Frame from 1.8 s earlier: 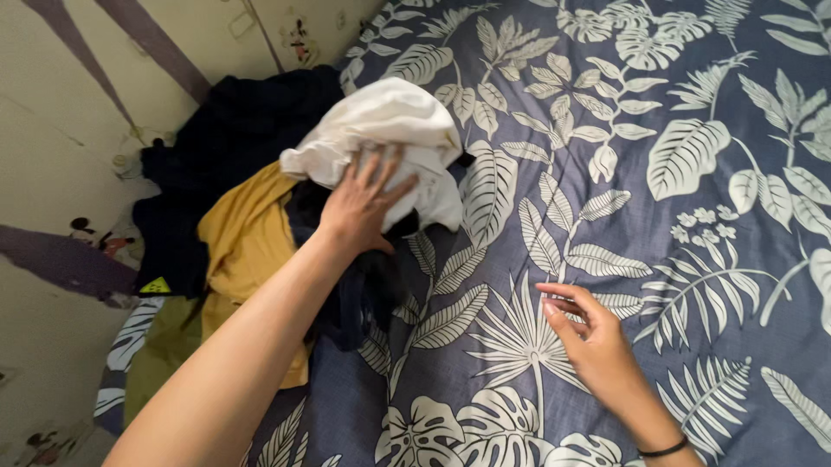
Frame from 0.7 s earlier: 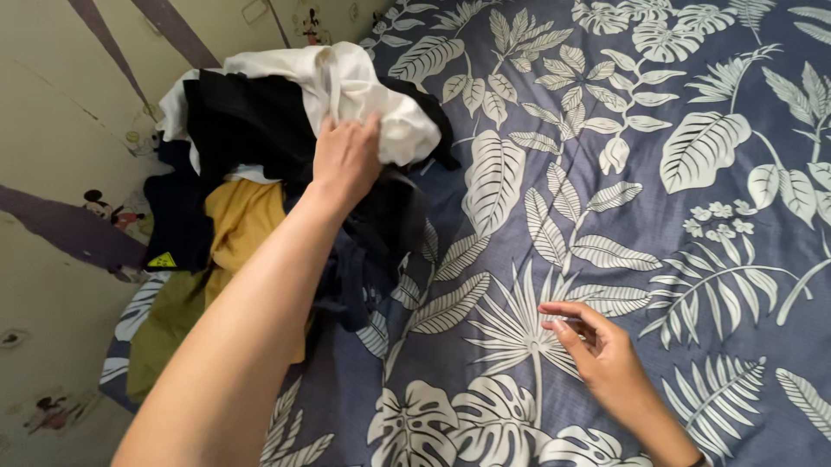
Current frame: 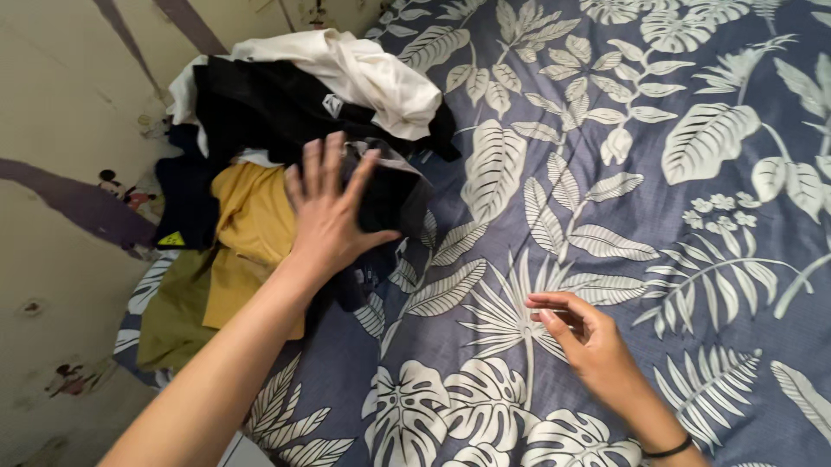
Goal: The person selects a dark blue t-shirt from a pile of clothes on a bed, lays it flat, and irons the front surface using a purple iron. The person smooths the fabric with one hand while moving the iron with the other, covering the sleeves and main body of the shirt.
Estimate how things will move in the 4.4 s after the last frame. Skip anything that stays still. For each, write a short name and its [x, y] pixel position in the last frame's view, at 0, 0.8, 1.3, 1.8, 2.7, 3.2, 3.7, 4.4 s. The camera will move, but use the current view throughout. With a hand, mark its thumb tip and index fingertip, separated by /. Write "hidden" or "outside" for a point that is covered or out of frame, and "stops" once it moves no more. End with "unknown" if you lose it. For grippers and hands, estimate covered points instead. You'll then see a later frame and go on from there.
navy t-shirt with BMST logo: [187, 195] [187, 195] [187, 195] [187, 195] [232, 120] [539, 215] [649, 304] [642, 301]
white garment: [364, 78] [364, 78] [364, 78] [364, 78] [364, 78] [364, 78] [364, 78] [318, 103]
black t-shirt with small white logo: [266, 110] [266, 110] [266, 110] [266, 110] [266, 110] [266, 110] [266, 110] [247, 140]
mustard yellow shirt: [253, 233] [253, 233] [230, 265] [241, 219] stops
left hand: [392, 235]/[373, 148] [296, 258]/[264, 209] [224, 221]/[225, 229] [306, 255]/[289, 219] [203, 86]/[215, 73] [463, 225]/[447, 166] [459, 249]/[470, 194] [319, 144]/[317, 114]
right hand: [544, 315]/[530, 302] [412, 335]/[409, 295] [415, 337]/[408, 309] [431, 330]/[424, 305] [411, 296]/[410, 258] [601, 212]/[575, 206] [755, 286]/outside [580, 324]/[618, 268]

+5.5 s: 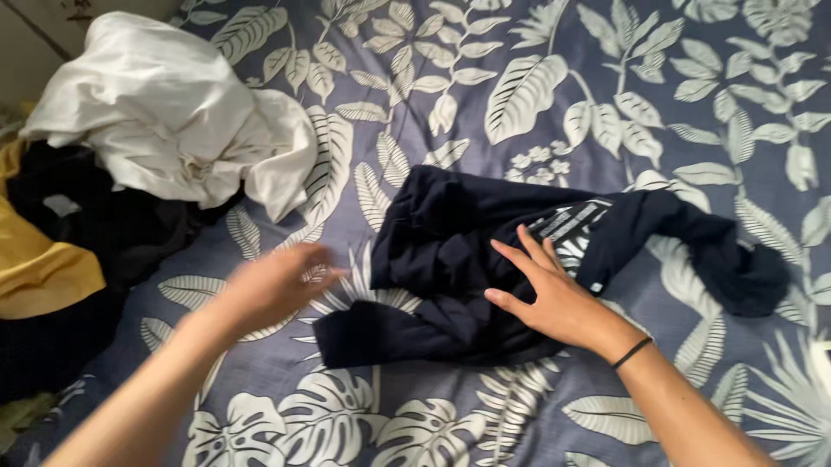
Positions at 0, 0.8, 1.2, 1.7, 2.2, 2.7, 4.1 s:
navy t-shirt with BMST logo: [519, 266] [505, 259] [519, 269] [517, 252] [558, 222] [523, 271] [584, 276]
left hand: [335, 279]/[322, 267] [538, 258]/[527, 261] [571, 254]/[559, 191] [563, 214]/[552, 194] [434, 156]/[443, 144] [399, 229]/[399, 211] [446, 226]/[413, 228]
right hand: [490, 297]/[495, 241] [541, 284]/[555, 245] [570, 277]/[559, 250] [554, 305]/[608, 225] [796, 309]/[795, 273] [657, 374]/[681, 290] [790, 327]/[826, 291]

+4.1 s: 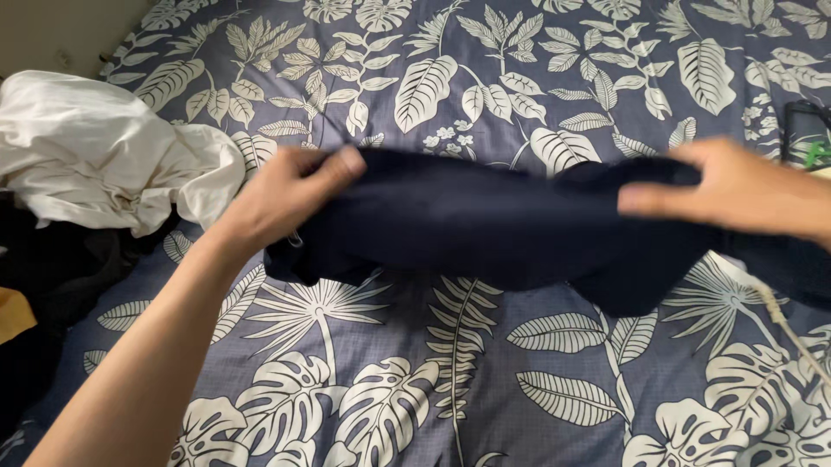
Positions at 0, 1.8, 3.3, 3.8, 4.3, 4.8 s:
navy t-shirt with BMST logo: [500, 221] outside [463, 153] [436, 157] [460, 167] [482, 157]
left hand: [354, 172]/[335, 193] [247, 22]/outside [391, 212]/[395, 199] [635, 271]/[619, 256] [704, 278]/[692, 266] [376, 216]/[373, 201]
right hand: [636, 199]/[656, 171] [697, 127]/[694, 83] [678, 211]/[674, 219] [607, 110]/[628, 106] [647, 88]/[665, 84] [589, 184]/[597, 140]

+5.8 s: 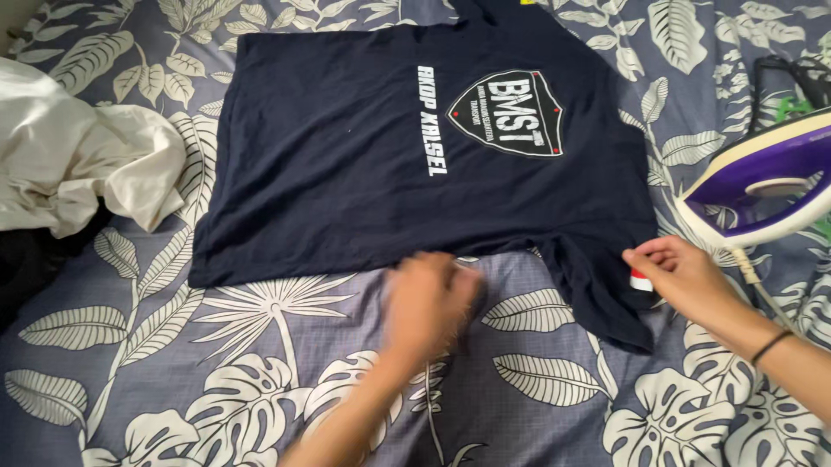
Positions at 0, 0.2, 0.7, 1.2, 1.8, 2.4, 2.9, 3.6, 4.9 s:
purple and white iron: [762, 184] [762, 184] [762, 184] [762, 184] [762, 184] [762, 184] [762, 184] [693, 155] [613, 160]
left hand: [465, 275]/[451, 272] [563, 269]/[538, 265] [524, 307]/[507, 282] [660, 384]/[651, 334] [677, 409]/[686, 384] [648, 379]/[637, 357] [562, 181]/[559, 169] [555, 197]/[554, 170] [547, 196]/[545, 178]
right hand: [630, 258]/[643, 254] [627, 268]/[656, 242] [669, 271]/[682, 241] [643, 280]/[652, 244] [632, 232]/[657, 186] [599, 195]/[645, 141] [792, 212]/[802, 203] [678, 126]/[683, 110] [594, 117]/[607, 113]

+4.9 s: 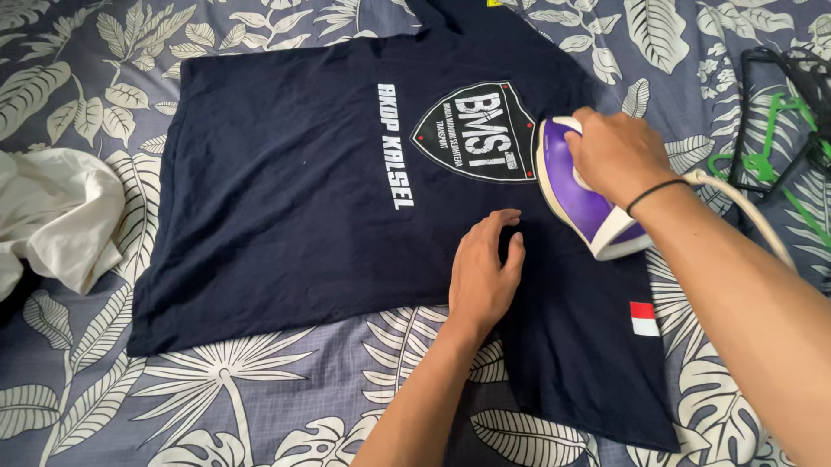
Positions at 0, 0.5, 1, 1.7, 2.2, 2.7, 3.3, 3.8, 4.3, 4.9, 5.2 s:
purple and white iron: [591, 188] [617, 252] [620, 273] [601, 195] [620, 246] [619, 282] [507, 246] [554, 263] [611, 262] [522, 247] [514, 263]
left hand: [518, 237]/[515, 215] [519, 239]/[518, 222] [519, 240]/[519, 223] [519, 243]/[521, 232] [521, 285]/[522, 278] [514, 300]/[509, 298] [509, 305]/[503, 303] [506, 308]/[504, 304] [477, 315]/[482, 294] [478, 308]/[474, 306] [469, 297]/[467, 295]
right hand: [568, 138]/[583, 132] [590, 197]/[592, 180] [593, 222]/[591, 194] [583, 145]/[600, 142] [590, 193]/[598, 183] [573, 232]/[573, 220] [461, 215]/[464, 203] [501, 231]/[505, 216] [565, 232]/[568, 219] [480, 219]/[485, 208] [466, 239]/[473, 229]

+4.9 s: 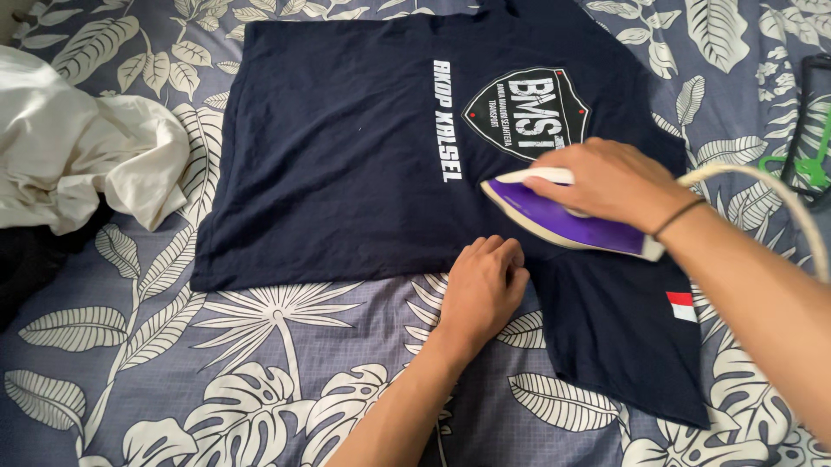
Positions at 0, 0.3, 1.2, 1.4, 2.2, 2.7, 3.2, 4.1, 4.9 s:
purple and white iron: [569, 214] [561, 227] [637, 277] [643, 258] [678, 197] [684, 239] [667, 273] [668, 200] [638, 160]
left hand: [519, 269]/[515, 267] [511, 258]/[509, 257] [534, 209]/[535, 180] [542, 217]/[539, 181] [552, 233]/[547, 194] unknown
right hand: [531, 183]/[534, 177] [517, 201]/[521, 195] [592, 257]/[589, 239] [607, 242]/[609, 225] [644, 157]/[651, 152] [636, 210]/[645, 207] [624, 251]/[631, 235] [641, 153]/[660, 152] [613, 105]/[629, 114]

